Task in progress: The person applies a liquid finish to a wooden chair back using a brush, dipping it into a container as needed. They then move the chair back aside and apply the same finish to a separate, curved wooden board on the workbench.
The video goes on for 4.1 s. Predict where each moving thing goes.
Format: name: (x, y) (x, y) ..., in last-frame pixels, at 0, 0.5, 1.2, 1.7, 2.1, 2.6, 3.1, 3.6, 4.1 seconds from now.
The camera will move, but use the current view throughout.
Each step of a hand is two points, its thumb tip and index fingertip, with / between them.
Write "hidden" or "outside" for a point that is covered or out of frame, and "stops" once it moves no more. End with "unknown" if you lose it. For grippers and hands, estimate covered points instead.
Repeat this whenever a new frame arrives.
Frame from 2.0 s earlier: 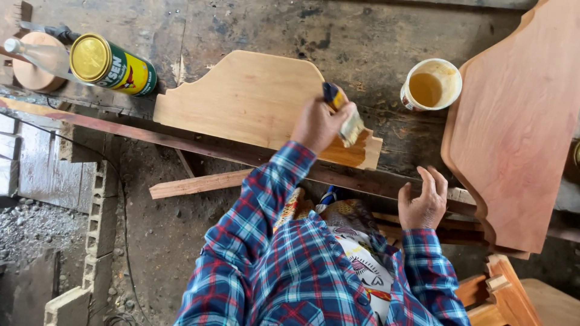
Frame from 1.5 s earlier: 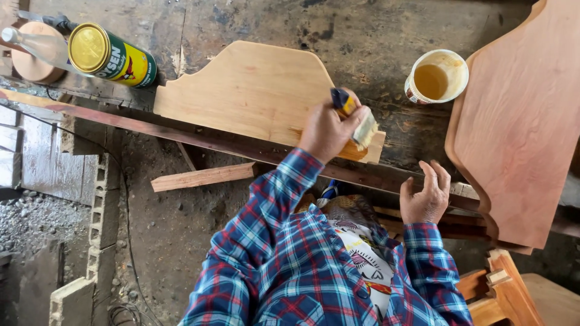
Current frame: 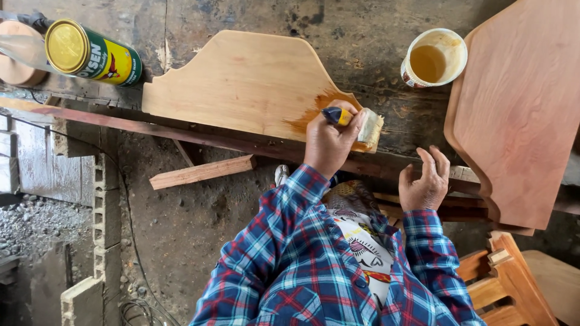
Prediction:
paintbrush with blue and yellow handle: (353, 121) (276, 109) (240, 121) (256, 119) (318, 113) (248, 106) (337, 109) (299, 88) (245, 75)
left hand: (362, 114)/(355, 116) (285, 103)/(282, 104) (249, 113)/(244, 114) (262, 113)/(259, 114) (328, 106)/(324, 106) (261, 100)/(256, 102) (346, 107)/(342, 102) (306, 81)/(303, 80) (256, 68)/(252, 72)
right hand: (412, 168)/(418, 150) (411, 168)/(417, 151) (411, 168)/(416, 151) (411, 160)/(416, 145) (393, 150)/(397, 129) (397, 150)/(404, 132) (408, 151)/(416, 134) (407, 151)/(412, 135) (400, 148)/(405, 136)

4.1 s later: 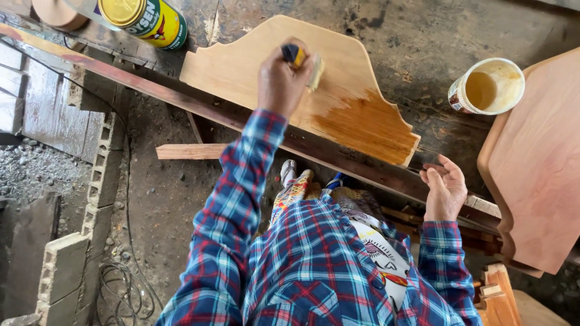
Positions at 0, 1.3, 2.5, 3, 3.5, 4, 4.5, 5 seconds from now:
paintbrush with blue and yellow handle: (303, 63) (230, 102) (343, 113) (296, 84) (293, 66) (355, 78) (356, 99) (281, 101)
left hand: (316, 59)/(312, 62) (239, 95)/(236, 101) (348, 109)/(344, 112) (305, 80)/(303, 79) (305, 62)/(300, 59) (361, 75)/(357, 72) (364, 95)/(361, 92) (286, 97)/(283, 97)
right hand: (432, 167)/(439, 157) (417, 156)/(420, 157) (392, 165)/(412, 151) (394, 168)/(414, 151) (401, 169)/(417, 153) (404, 167)/(418, 152) (408, 165)/(421, 150) (419, 160)/(422, 150)

